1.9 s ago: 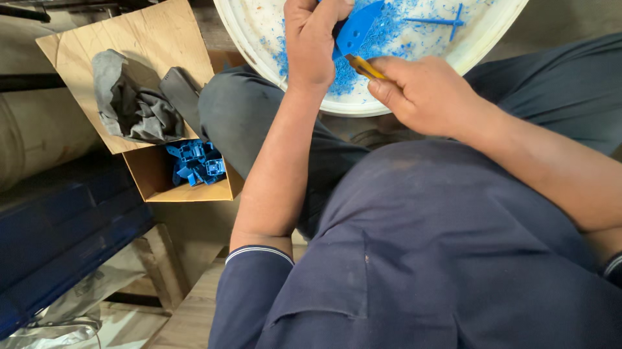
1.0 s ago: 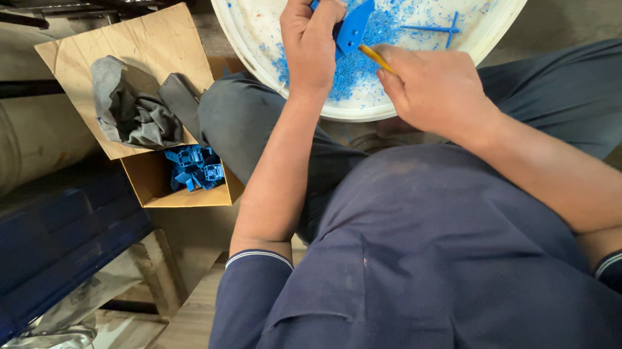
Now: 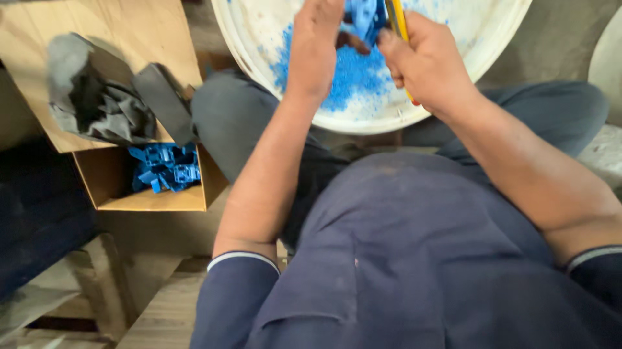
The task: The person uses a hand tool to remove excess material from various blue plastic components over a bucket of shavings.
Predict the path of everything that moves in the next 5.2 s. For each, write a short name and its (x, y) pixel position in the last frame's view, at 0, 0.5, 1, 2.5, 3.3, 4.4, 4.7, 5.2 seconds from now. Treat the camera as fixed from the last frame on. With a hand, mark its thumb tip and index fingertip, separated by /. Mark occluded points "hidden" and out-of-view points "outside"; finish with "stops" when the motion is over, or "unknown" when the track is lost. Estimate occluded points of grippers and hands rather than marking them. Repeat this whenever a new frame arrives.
blue plastic housing: (363, 19) (370, 32) (371, 52) (375, 46) stops
yellow utility knife: (400, 29) (411, 61) (395, 72) (396, 53) (405, 63) stops
left hand: outside (392, 74)/(382, 13) (385, 95)/(387, 43) (411, 63)/(387, 22) (402, 80)/(384, 29) (398, 81)/(389, 28) stops
right hand: (384, 35)/(389, 50) (417, 72)/(409, 55) (393, 81)/(399, 71) (409, 66)/(402, 53) (402, 71)/(405, 60) stops

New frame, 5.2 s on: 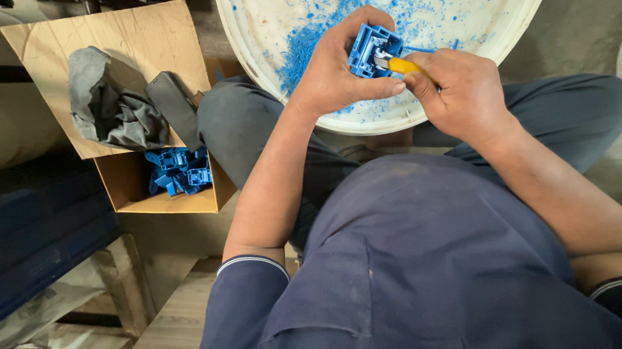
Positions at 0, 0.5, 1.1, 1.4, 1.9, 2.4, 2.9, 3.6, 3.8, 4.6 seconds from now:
blue plastic housing: (375, 51) (374, 52) (376, 51) (374, 51) (378, 60) (377, 64) (378, 53) (379, 66) (368, 65) (405, 13)
yellow utility knife: (406, 67) (406, 67) (404, 59) (411, 59) (405, 61) (405, 64) (402, 52) (395, 65) (381, 61) (450, 27)
left hand: (400, 90)/(389, 34) (399, 91)/(389, 35) (405, 74)/(387, 31) (392, 68)/(384, 21) (390, 76)/(394, 36) (387, 80)/(394, 41) (414, 69)/(388, 31) (411, 83)/(384, 36) (395, 79)/(370, 39) (434, 50)/outside
right hand: (401, 77)/(410, 62) (401, 77)/(410, 61) (410, 67)/(412, 59) (417, 64)/(410, 62) (409, 67)/(416, 71) (405, 68)/(407, 66) (417, 63)/(409, 37) (409, 72)/(407, 79) (404, 76)/(394, 74) (454, 33)/(451, 21)

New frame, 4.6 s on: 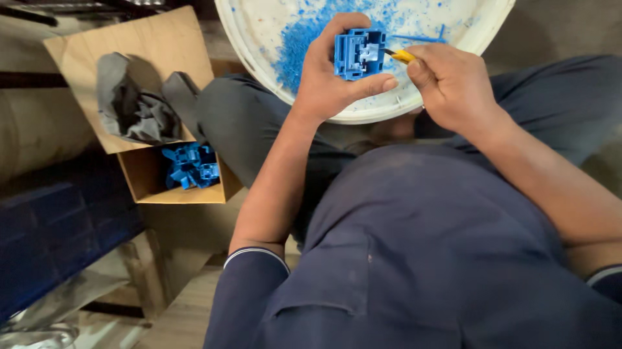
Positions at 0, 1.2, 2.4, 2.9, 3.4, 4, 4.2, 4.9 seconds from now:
blue plastic housing: (360, 53) (362, 98) (365, 102) (368, 109) (367, 106) (364, 103) (364, 105) (369, 103)
yellow utility knife: (405, 57) (389, 97) (392, 104) (386, 114) (385, 113) (386, 116) (391, 112) (415, 85)
left hand: (391, 80)/(366, 27) (398, 119)/(371, 77) (388, 125)/(374, 83) (388, 128)/(377, 89) (387, 129)/(377, 91) (386, 130)/(375, 89) (387, 130)/(375, 88) (401, 125)/(374, 81)
right hand: (409, 62)/(405, 52) (399, 105)/(395, 95) (397, 110)/(400, 108) (392, 117)/(395, 116) (389, 121)/(396, 118) (393, 123)/(393, 113) (399, 118)/(396, 110) (421, 91)/(406, 97)

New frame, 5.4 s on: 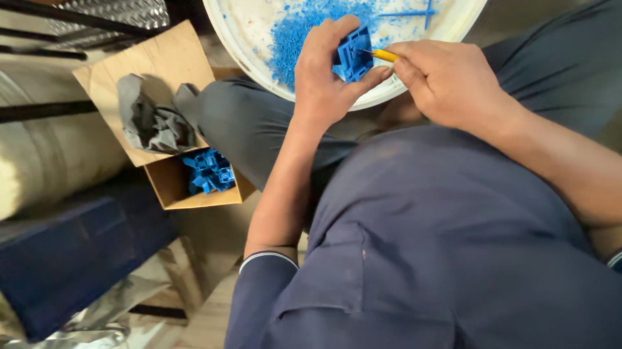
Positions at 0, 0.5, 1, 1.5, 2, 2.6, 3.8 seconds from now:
blue plastic housing: (354, 54) (345, 69) (343, 65) (350, 69) (354, 69) (347, 65) (343, 32)
yellow utility knife: (387, 56) (408, 45) (396, 79) (383, 81) (384, 75) (409, 37) (408, 15)
left hand: (389, 68)/(357, 22) (363, 90)/(346, 44) (372, 90)/(339, 33) (365, 93)/(352, 38) (369, 92)/(355, 37) (372, 87)/(340, 35) (349, 25)/(344, 9)
right hand: (396, 65)/(392, 54) (420, 55)/(413, 49) (407, 97)/(396, 68) (395, 100)/(384, 72) (392, 89)/(381, 62) (417, 55)/(419, 31) (407, 22)/(395, 27)

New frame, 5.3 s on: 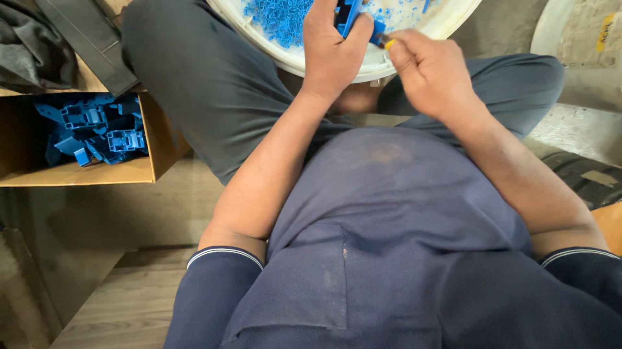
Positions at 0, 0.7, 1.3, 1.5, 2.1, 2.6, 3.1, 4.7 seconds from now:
blue plastic housing: (354, 17) (351, 20) (356, 29) (357, 29) (367, 52) (365, 59) (365, 59) hidden
yellow utility knife: (390, 44) (412, 43) (406, 44) (406, 45) (415, 45) (404, 51) (401, 54) (417, 50)
left hand: (365, 12)/(358, 0) (355, 7)/outside (356, 9)/(348, 2) (359, 8)/(348, 3) (369, 9)/(368, 17) (371, 15)/(369, 28) (372, 16)/(368, 30) outside/(8, 30)
right hand: (391, 48)/(387, 39) (392, 52)/(399, 35) (377, 61)/(404, 48) (377, 61)/(402, 50) (380, 62)/(404, 51) (373, 66)/(399, 57) (373, 65)/(401, 60) (397, 50)/(397, 49)

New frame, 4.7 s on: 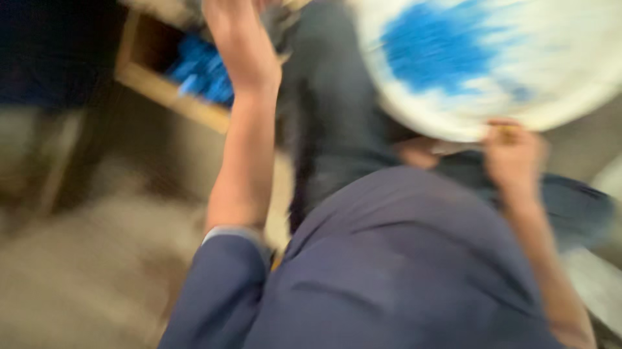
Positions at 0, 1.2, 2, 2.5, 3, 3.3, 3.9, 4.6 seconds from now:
yellow utility knife: (508, 134) outside (532, 42) (518, 39) (510, 45) (507, 46) (503, 51) (503, 52)
blue plastic housing: hidden outside (501, 24) (473, 34) (473, 54) stops
left hand: outside (512, 51)/(497, 36) (495, 19)/outside outside/(492, 3) (502, 0)/(507, 3) (493, 1)/outside (483, 20)/outside (486, 22)/(487, 23)
right hand: (489, 126)/(489, 125) outside (502, 30)/(516, 28) (516, 42)/(509, 32) (440, 76)/(499, 44) (439, 80)/(496, 56) (440, 82)/(498, 60) (446, 81)/(499, 64)

